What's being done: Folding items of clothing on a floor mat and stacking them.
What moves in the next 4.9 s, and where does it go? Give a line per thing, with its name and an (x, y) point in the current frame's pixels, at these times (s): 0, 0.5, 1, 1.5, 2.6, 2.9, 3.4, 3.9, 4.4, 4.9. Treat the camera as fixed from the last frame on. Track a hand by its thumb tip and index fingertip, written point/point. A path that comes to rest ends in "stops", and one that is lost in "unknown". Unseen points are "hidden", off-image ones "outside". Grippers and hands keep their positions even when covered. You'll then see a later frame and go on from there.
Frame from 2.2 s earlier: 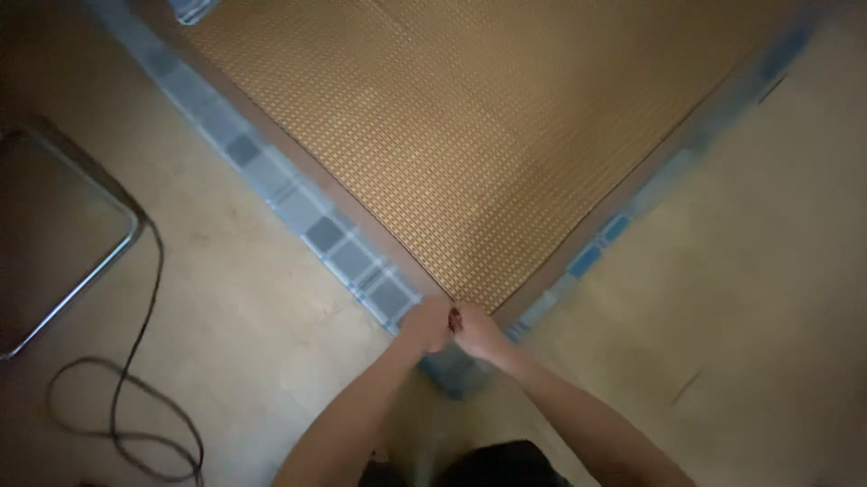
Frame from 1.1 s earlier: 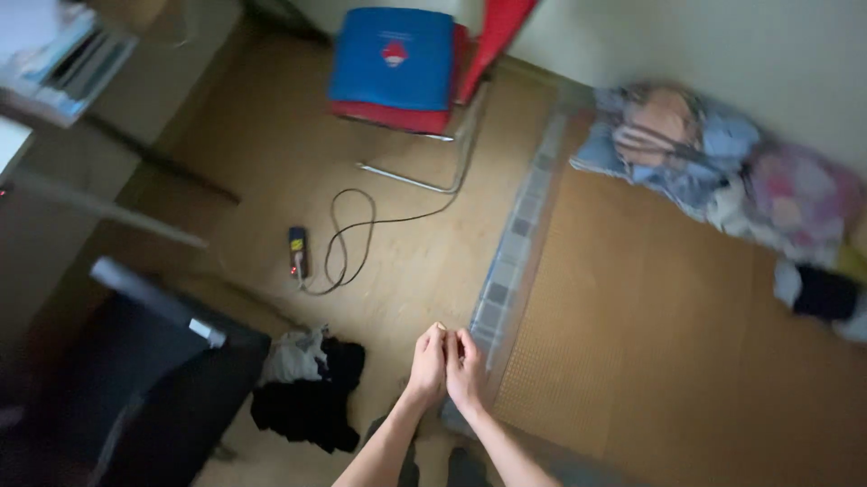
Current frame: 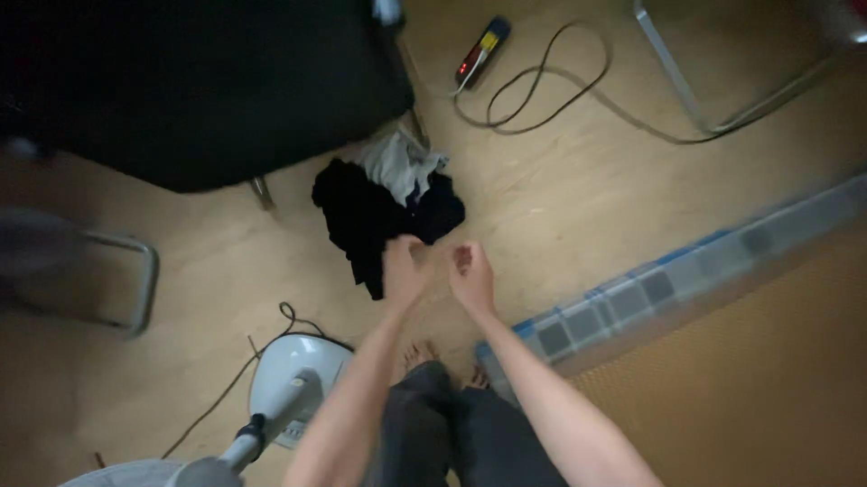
bundle of black and grey clothes: (383, 206) (389, 191) (397, 227) (405, 319) (329, 433) (325, 450) (288, 469) outside outside outside
left hand: (432, 255)/(418, 241) (394, 217)/(407, 166) (400, 229)/(390, 214) (384, 333)/(379, 316) (248, 198)/(235, 177) (281, 218)/(247, 224) (164, 226)/(153, 219) (286, 334)/(249, 274) (277, 428)/(207, 359) (310, 418)/(206, 371)
right hand: (450, 255)/(458, 249) (428, 203)/(468, 179) (433, 235)/(438, 231) (461, 317)/(453, 314) (413, 246)/(389, 232) (342, 319)/(354, 272) (391, 235)/(409, 201) (369, 256)/(392, 202) (334, 325)/(363, 265) (348, 310)/(348, 211)

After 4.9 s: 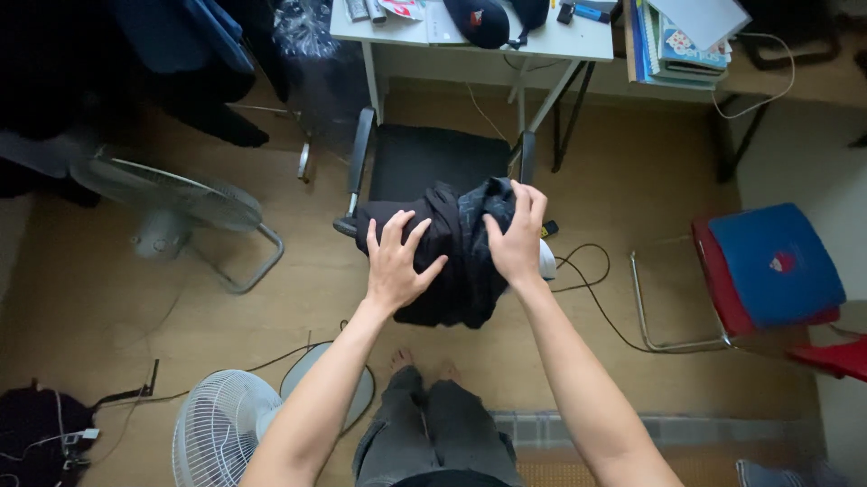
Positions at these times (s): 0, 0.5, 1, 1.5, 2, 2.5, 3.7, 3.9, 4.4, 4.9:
left hand: (443, 258)/(424, 220) (426, 262)/(420, 241) (426, 266)/(415, 262) (462, 243)/(449, 209) (520, 287)/(521, 265) (565, 333)/(594, 340) outside outside outside unknown
right hand: (488, 216)/(513, 182) (490, 221)/(496, 208) (470, 218)/(485, 207) (473, 235)/(478, 217) (508, 275)/(505, 273) (578, 330)/(590, 307) outside outside unknown

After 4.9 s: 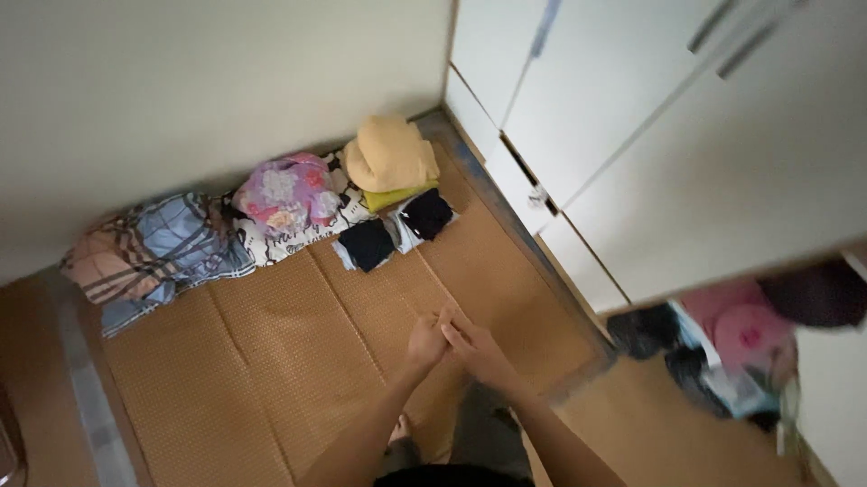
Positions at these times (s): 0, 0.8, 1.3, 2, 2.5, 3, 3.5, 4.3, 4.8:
folded clothes stack, black top with white logos: (424, 216) (424, 216) (424, 216) (430, 229) (438, 226) (438, 221) (436, 211) (345, 164) (322, 168)
left hand: (449, 306)/(453, 329) (453, 200)/(450, 210) (426, 212)/(402, 228) (424, 207)/(398, 218) (428, 199)/(403, 213) (429, 197)/(393, 205) (422, 191)/(413, 208) (328, 142)/(313, 143) (311, 156)/(287, 153)
right hand: (447, 325)/(441, 319) (465, 199)/(460, 197) (444, 199)/(462, 193) (431, 196)/(448, 192) (435, 184)/(452, 186) (436, 182)/(446, 191) (433, 170)/(437, 176) (352, 136)/(357, 138) (325, 146)/(336, 144)

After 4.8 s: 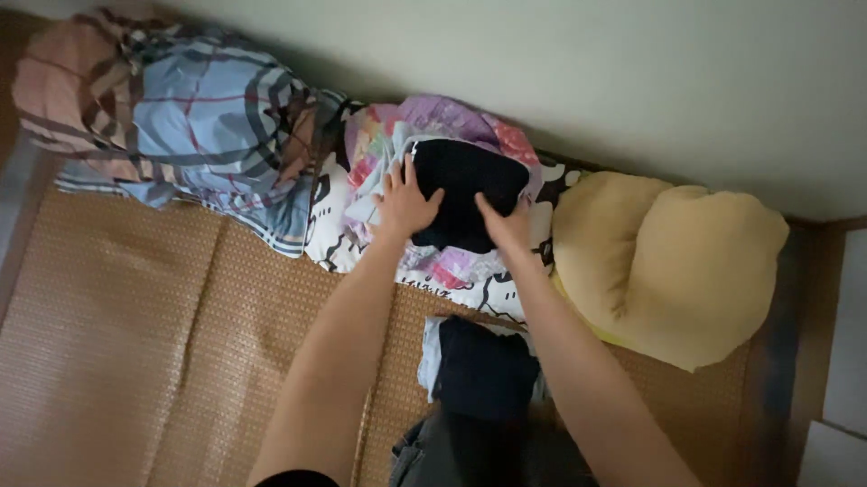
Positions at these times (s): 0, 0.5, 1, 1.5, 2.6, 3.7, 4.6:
folded clothes stack, black top with white logos: (458, 193) (449, 185) (418, 169) (418, 169) (418, 169) (418, 169) hidden
folded clothes stack, plain dark navy top: (481, 368) (481, 368) (457, 339) (453, 338) (465, 184) (438, 163) (443, 179)
left hand: (442, 189)/(403, 150) (435, 187)/(404, 150) (435, 278)/(391, 271) (439, 333)/(408, 316) (432, 170)/(378, 154) (447, 175)/(436, 131) (423, 157)/(397, 143)
right hand: (481, 193)/(512, 185) (479, 197)/(511, 181) (489, 309)/(514, 295) (474, 342)/(511, 325) (499, 186)/(556, 171) (445, 179)/(451, 144) (464, 174)/(507, 164)

